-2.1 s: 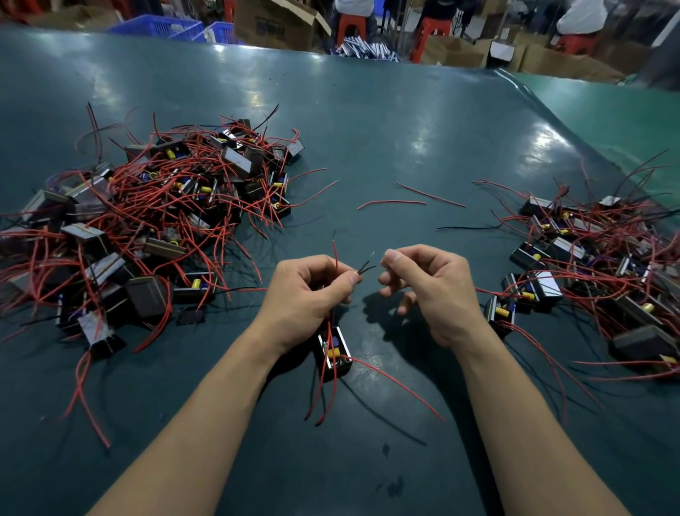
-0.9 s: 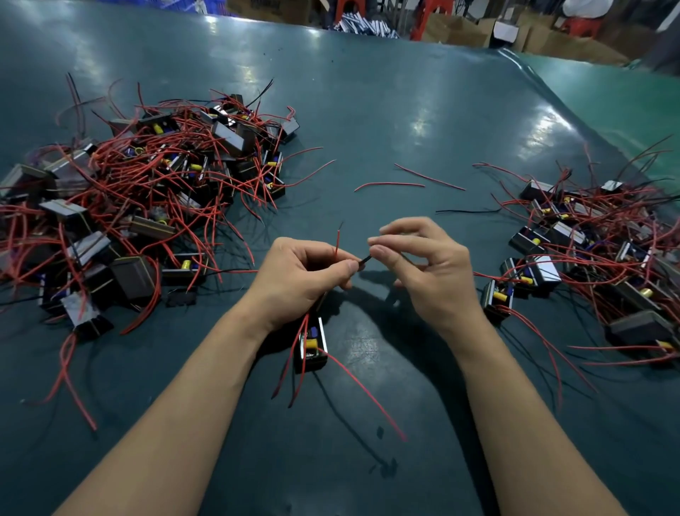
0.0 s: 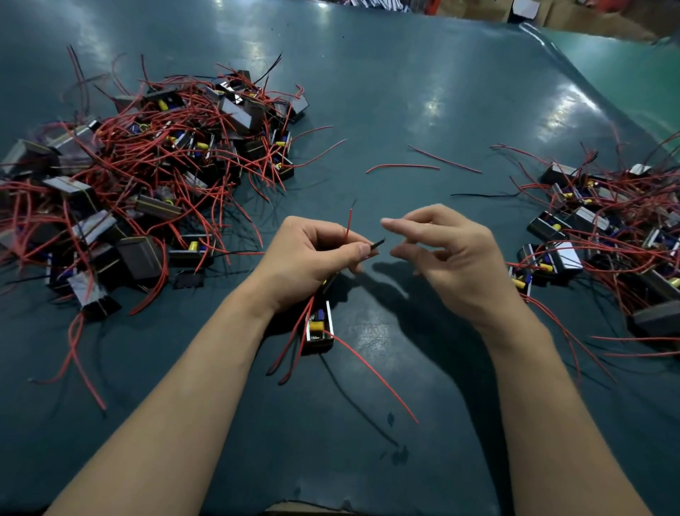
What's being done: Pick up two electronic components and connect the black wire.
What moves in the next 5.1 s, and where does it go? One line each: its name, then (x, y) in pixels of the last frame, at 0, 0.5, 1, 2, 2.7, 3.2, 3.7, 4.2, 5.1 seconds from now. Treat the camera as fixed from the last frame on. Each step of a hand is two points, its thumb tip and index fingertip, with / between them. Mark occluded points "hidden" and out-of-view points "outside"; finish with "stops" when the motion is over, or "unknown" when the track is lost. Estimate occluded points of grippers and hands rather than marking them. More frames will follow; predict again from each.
black electronic module with red and black wires: (318, 326) (305, 324) (307, 320) (319, 312) (321, 308) (322, 309) (321, 307) (354, 309) (338, 326)
left hand: (366, 247)/(373, 251) (371, 257)/(376, 259) (366, 245)/(371, 247) (359, 223)/(370, 230) (320, 211)/(336, 204) (333, 220)/(339, 204) (350, 225)/(361, 217) (322, 209)/(332, 207) (372, 245)/(382, 235)
right hand: (395, 248)/(385, 220) (387, 240)/(394, 268) (407, 209)/(396, 247) (395, 213)/(391, 241) (415, 211)/(406, 235) (386, 245)/(393, 261) (392, 227)/(383, 223) (414, 215)/(416, 209) (381, 237)/(387, 223)

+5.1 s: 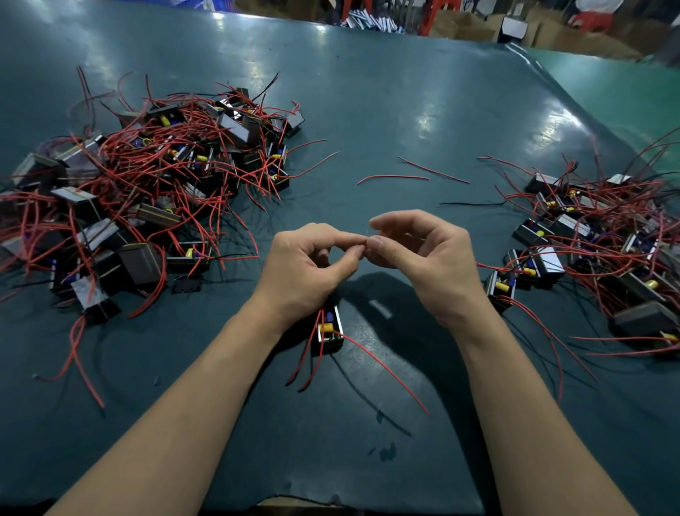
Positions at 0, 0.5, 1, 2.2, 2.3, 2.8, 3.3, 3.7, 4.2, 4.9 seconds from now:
left hand: (361, 250)/(370, 241) (359, 246)/(366, 245) (359, 244)/(367, 234) (349, 250)/(356, 251) (352, 257)/(360, 254) (357, 261)/(367, 257) (355, 257)/(363, 254) (360, 259)/(366, 255) (353, 256)/(361, 252) (363, 265)/(371, 261)
right hand: (370, 242)/(375, 229) (370, 240)/(370, 236) (370, 236)/(377, 231) (365, 251)/(366, 252) (367, 248)/(365, 246) (370, 244)/(383, 272) (373, 250)/(368, 238) (377, 245)/(381, 262) (372, 243)/(383, 270) (380, 254)/(383, 272)

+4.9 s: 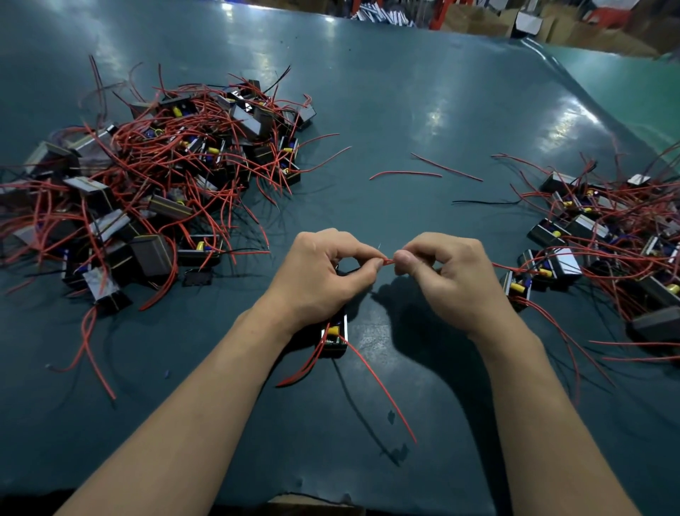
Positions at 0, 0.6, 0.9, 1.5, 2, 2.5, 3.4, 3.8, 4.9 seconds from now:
black electronic module with red and black wires: (334, 335) (404, 299) (439, 281) (510, 245) stops
black electronic module with red and black wires: hidden hidden hidden hidden hidden hidden (371, 248) (371, 256) (399, 259)
left hand: (376, 262)/(384, 258) (280, 189)/(303, 190) (288, 195)/(306, 196) (321, 213)/(331, 216) (177, 221)/(151, 220) (216, 146)/(194, 128) (279, 243)/(292, 215) (262, 273)/(281, 247) (287, 175)/(232, 141)
right hand: (394, 252)/(396, 271) (308, 294)/(321, 274) (360, 272)/(349, 263) (349, 223)/(360, 235) (356, 231)/(382, 265) (356, 231)/(383, 264) (394, 216)/(389, 216) (391, 218)/(387, 221) (419, 210)/(413, 222)

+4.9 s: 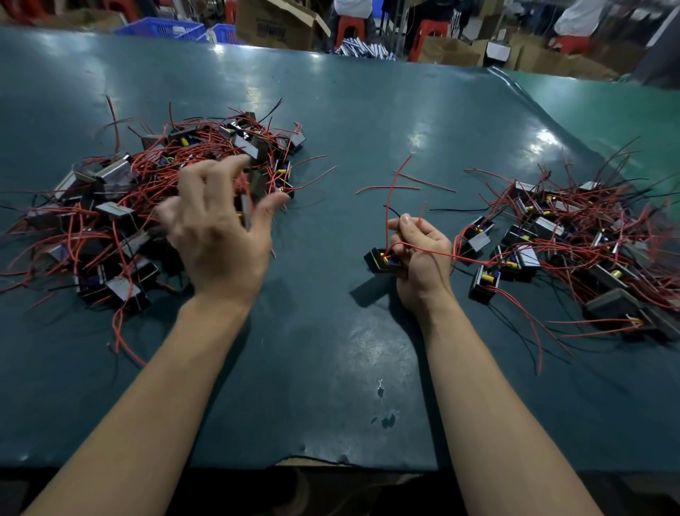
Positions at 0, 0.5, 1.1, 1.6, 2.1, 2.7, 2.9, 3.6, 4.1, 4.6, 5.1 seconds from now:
black electronic module with red and black wires: (382, 260) (381, 260) (382, 262) (383, 265) (372, 275) (360, 288) (406, 263) (379, 277) (379, 283) (385, 276) (385, 278)
black electronic module with red and black wires: (244, 211) (279, 267) (285, 261) (290, 256) (296, 256) (322, 260) (337, 284) (318, 265) (338, 276) (337, 274) (324, 271)
black and silver module with red wires: hidden (291, 237) (303, 245) (317, 247) (325, 262) (309, 227) (304, 216) stops
left hand: (283, 189)/(237, 163) (286, 253)/(268, 253) (295, 266)/(279, 228) (297, 248)/(272, 241) (304, 251)/(283, 232) (320, 267)/(308, 239) (337, 292)/(336, 263) (329, 265)/(313, 246) (333, 241)/(332, 248) (326, 247)/(316, 253) (321, 232)/(327, 229)
right hand: (397, 217)/(392, 226) (394, 217)/(392, 224) (396, 218)/(392, 228) (394, 221)/(389, 231) (322, 253)/(330, 246) (343, 236)/(346, 214) (405, 217)/(396, 211) (387, 220)/(378, 221) (372, 236)/(366, 230) (386, 232)/(378, 219) (386, 234)/(381, 224)

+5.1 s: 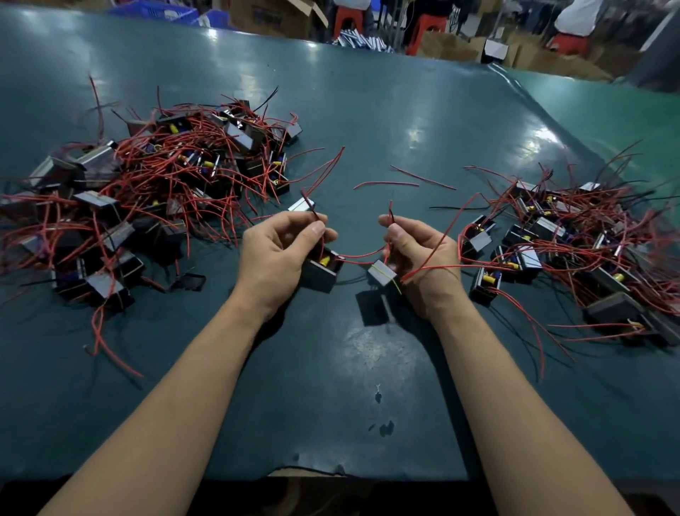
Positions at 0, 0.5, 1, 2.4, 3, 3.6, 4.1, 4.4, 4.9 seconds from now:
black electronic module with red and black wires: (385, 277) (412, 272) (368, 283) (348, 284) (357, 284) (358, 287) (351, 280) (346, 284) (348, 291)
black electronic module with red and black wires: (321, 269) (326, 285) (334, 293) (328, 295) (328, 292) hidden hidden hidden hidden
left hand: (319, 228)/(325, 224) (331, 247)/(339, 244) (343, 251)/(348, 245) (348, 239)/(339, 243) (326, 233)/(321, 223) (353, 242)/(344, 253) (349, 243)/(350, 243) (348, 246)/(353, 236) (352, 249)/(360, 240)
right hand: (387, 231)/(381, 221) (404, 227)/(404, 219) (368, 237)/(373, 235) (354, 248)/(353, 248) (370, 248)/(371, 242) (366, 237)/(377, 242) (361, 254)/(364, 245) (357, 247)/(362, 241) (359, 242)/(366, 247)

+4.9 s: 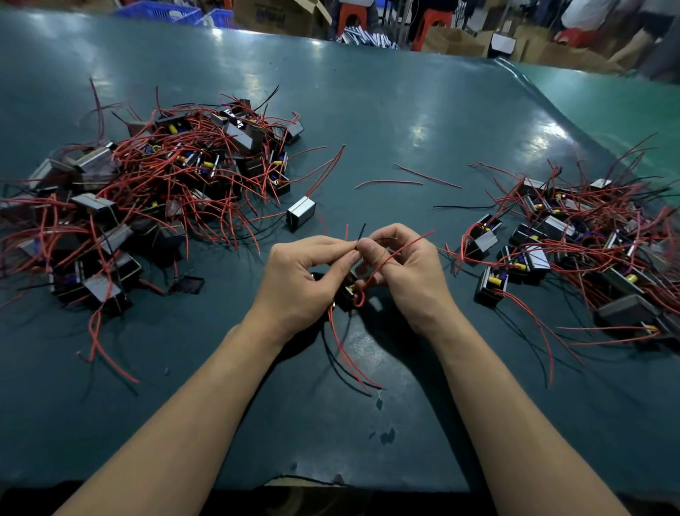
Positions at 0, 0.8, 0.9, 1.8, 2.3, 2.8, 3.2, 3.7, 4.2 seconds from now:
black electronic module with red and black wires: (348, 295) (337, 286) (339, 287) (345, 297) (341, 299) stops
black electronic module with red and black wires: hidden (321, 263) (322, 267) (329, 270) (326, 271) (326, 273) (326, 277) hidden hidden
left hand: (352, 252)/(360, 242) (340, 243)/(346, 238) (345, 245)/(350, 238) (354, 251)/(363, 247) (353, 250)/(360, 252) (355, 253)/(360, 253) (356, 261)/(363, 260) (351, 252)/(358, 256) (346, 249)/(352, 252)
right hand: (359, 244)/(367, 249) (400, 221)/(392, 206) (361, 242)/(370, 232) (366, 237)/(367, 234) (371, 238)/(376, 235) (374, 239)/(375, 253) (367, 256)/(376, 266) (362, 254)/(369, 259) (382, 234)/(385, 249)

